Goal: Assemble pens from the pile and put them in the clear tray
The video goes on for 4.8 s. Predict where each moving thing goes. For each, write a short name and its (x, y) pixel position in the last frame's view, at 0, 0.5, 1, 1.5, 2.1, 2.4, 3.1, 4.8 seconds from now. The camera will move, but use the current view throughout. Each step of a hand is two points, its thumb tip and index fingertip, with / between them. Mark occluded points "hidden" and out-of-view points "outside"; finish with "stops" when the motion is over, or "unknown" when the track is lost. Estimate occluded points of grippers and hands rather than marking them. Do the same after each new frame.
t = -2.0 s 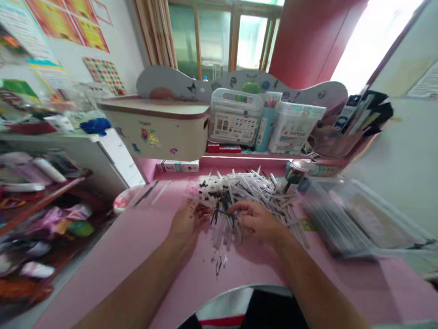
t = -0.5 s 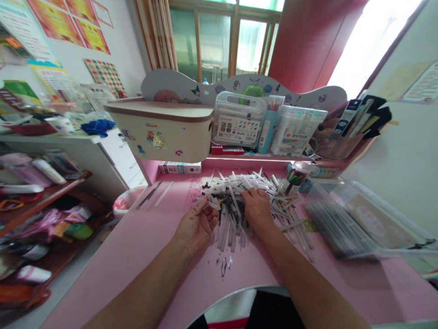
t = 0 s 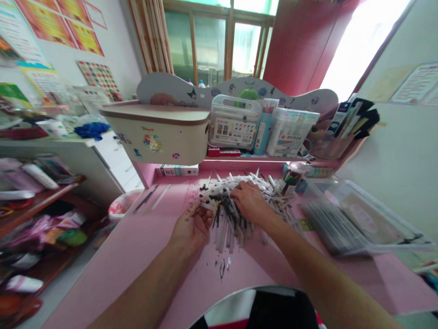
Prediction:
translucent pen barrel: (203, 206) (191, 204) (197, 203) (206, 206) (208, 207) (210, 207) (209, 205) (193, 203)
small pen tip: hidden hidden (218, 190) (231, 207) (229, 209) (231, 208) (231, 208) hidden
left hand: (200, 201)/(202, 201) (189, 201)/(190, 203) (198, 202)/(199, 201) (209, 205)/(211, 201) (211, 206)/(212, 203) (215, 207)/(213, 203) (215, 206)/(212, 203) (194, 199)/(196, 200)
right hand: (236, 197)/(231, 199) (212, 193)/(208, 195) (219, 192)/(216, 191) (233, 209)/(230, 207) (232, 210)/(230, 208) (232, 206)/(233, 216) (234, 209)/(232, 210) (254, 195)/(249, 191)

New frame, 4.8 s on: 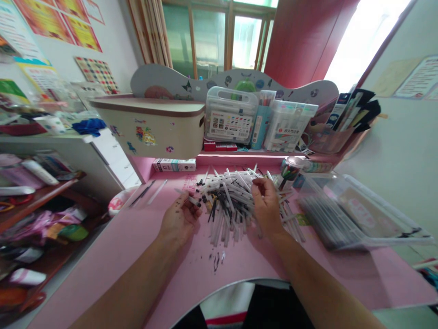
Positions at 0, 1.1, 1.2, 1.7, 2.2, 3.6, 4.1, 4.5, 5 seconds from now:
translucent pen barrel: (188, 196) (213, 219) (217, 220) (220, 220) (223, 217) (391, 162) (347, 208) hidden hidden
translucent pen cap: (253, 182) (236, 188) (241, 187) (239, 192) (234, 205) (433, 149) hidden hidden hidden
left hand: (188, 193)/(190, 194) (224, 211)/(225, 206) (227, 216)/(230, 210) (229, 218)/(234, 213) (226, 217)/(235, 216) (212, 200)/(206, 183) (214, 203)/(211, 188) (214, 204)/(213, 189) (203, 195)/(202, 189)
right hand: (249, 189)/(244, 185) (239, 193)/(236, 187) (244, 190)/(241, 185) (241, 187)/(236, 194) (237, 196)/(232, 198) (399, 151)/(427, 133) (331, 196)/(333, 190) (333, 187)/(323, 177) (241, 202)/(240, 205)

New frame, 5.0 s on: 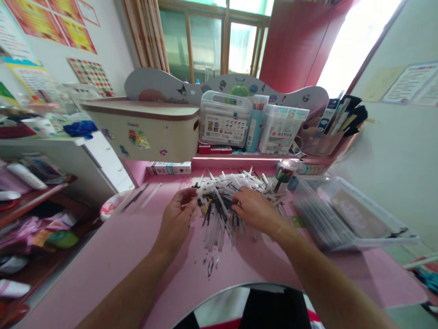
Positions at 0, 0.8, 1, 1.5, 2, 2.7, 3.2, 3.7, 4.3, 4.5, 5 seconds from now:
translucent pen barrel: (222, 202) (211, 202) (199, 205) (181, 202) (180, 201) (175, 201) (182, 200) (186, 199) (190, 196) (194, 195) (201, 202)
black ink refill: hidden hidden hidden (203, 224) (205, 219) (208, 215) (216, 195) (216, 196) (218, 194) (217, 195) hidden
left hand: (197, 199)/(196, 193) (210, 204)/(208, 198) (197, 197)/(198, 202) (179, 193)/(180, 197) (180, 192)/(180, 197) (172, 194)/(174, 195) (182, 199)/(182, 198) (186, 200)/(187, 198) (188, 198)/(188, 196) (189, 198)/(189, 194) (199, 202)/(201, 199)
right hand: (235, 205)/(235, 209) (219, 210)/(219, 211) (212, 217)/(207, 212) (208, 234)/(206, 232) (210, 233)/(210, 234) (213, 235)/(212, 237) (232, 193)/(234, 193) (230, 193)/(234, 193) (232, 193)/(237, 192) (228, 198)/(233, 197) (219, 202)/(219, 201)

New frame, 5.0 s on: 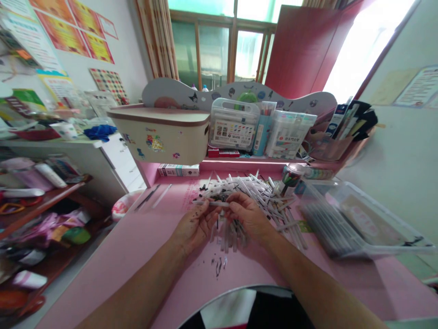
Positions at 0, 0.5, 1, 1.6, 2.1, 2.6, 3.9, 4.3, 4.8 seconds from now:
translucent pen barrel: (211, 203) (162, 187) (165, 187) (171, 190) (172, 191) (172, 191) (187, 195) (205, 201) (210, 202)
small pen tip: hidden hidden hidden hidden hidden hidden (222, 204) (235, 207) (231, 208)
left hand: (208, 203)/(210, 200) (160, 188)/(160, 187) (163, 187)/(163, 187) (170, 190)/(170, 189) (172, 191)/(172, 190) (169, 190)/(170, 190) (187, 194)/(188, 194) (207, 202)/(208, 200) (210, 203)/(211, 200)
right hand: (228, 203)/(228, 203) (198, 202)/(200, 194) (190, 198)/(193, 192) (201, 218)/(205, 215) (220, 220)/(223, 224) (198, 192)/(192, 190) (227, 208)/(220, 209) (237, 207)/(236, 203) (232, 209)/(233, 206)

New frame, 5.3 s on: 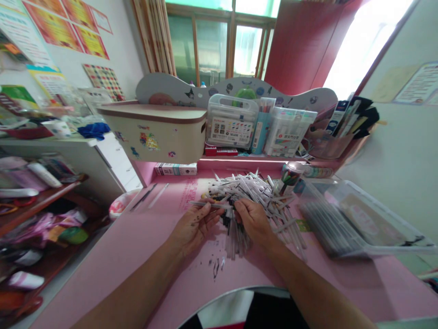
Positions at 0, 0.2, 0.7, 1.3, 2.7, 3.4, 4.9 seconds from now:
translucent pen barrel: (208, 205) (208, 204) (209, 204) (211, 204) (219, 224) (224, 222) (387, 167)
translucent pen cap: hidden hidden hidden hidden (240, 201) (235, 211) outside
left hand: (211, 206)/(211, 201) (210, 205)/(210, 201) (213, 204)/(211, 202) (216, 204)/(213, 202) (230, 219)/(231, 228) (231, 224)/(231, 232) (205, 196)/(206, 199)
right hand: (234, 202)/(237, 218) (232, 210)/(231, 204) (234, 205)/(233, 210) (233, 204)/(234, 214) (239, 204)/(243, 196) (238, 203)/(236, 202) (416, 158)/outside

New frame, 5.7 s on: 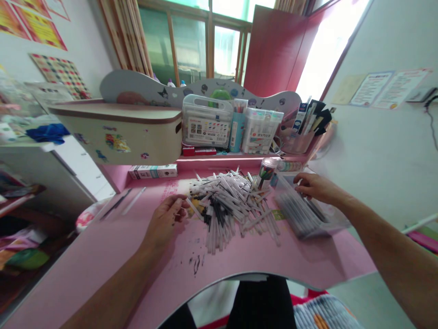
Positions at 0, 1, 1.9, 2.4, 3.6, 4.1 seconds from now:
translucent pen barrel: (194, 209) (194, 210) (187, 204) (187, 204) (184, 204) (192, 209)
left hand: (187, 198)/(186, 199) (186, 199)/(188, 201) (189, 199)/(190, 200) (189, 200)/(190, 201) (184, 197)/(185, 200) (199, 208)/(200, 208)
right hand: (294, 189)/(293, 188) (239, 200)/(240, 202) (229, 211)/(230, 211) (231, 209)/(230, 212) (220, 235)/(221, 232) (211, 227)/(217, 220)

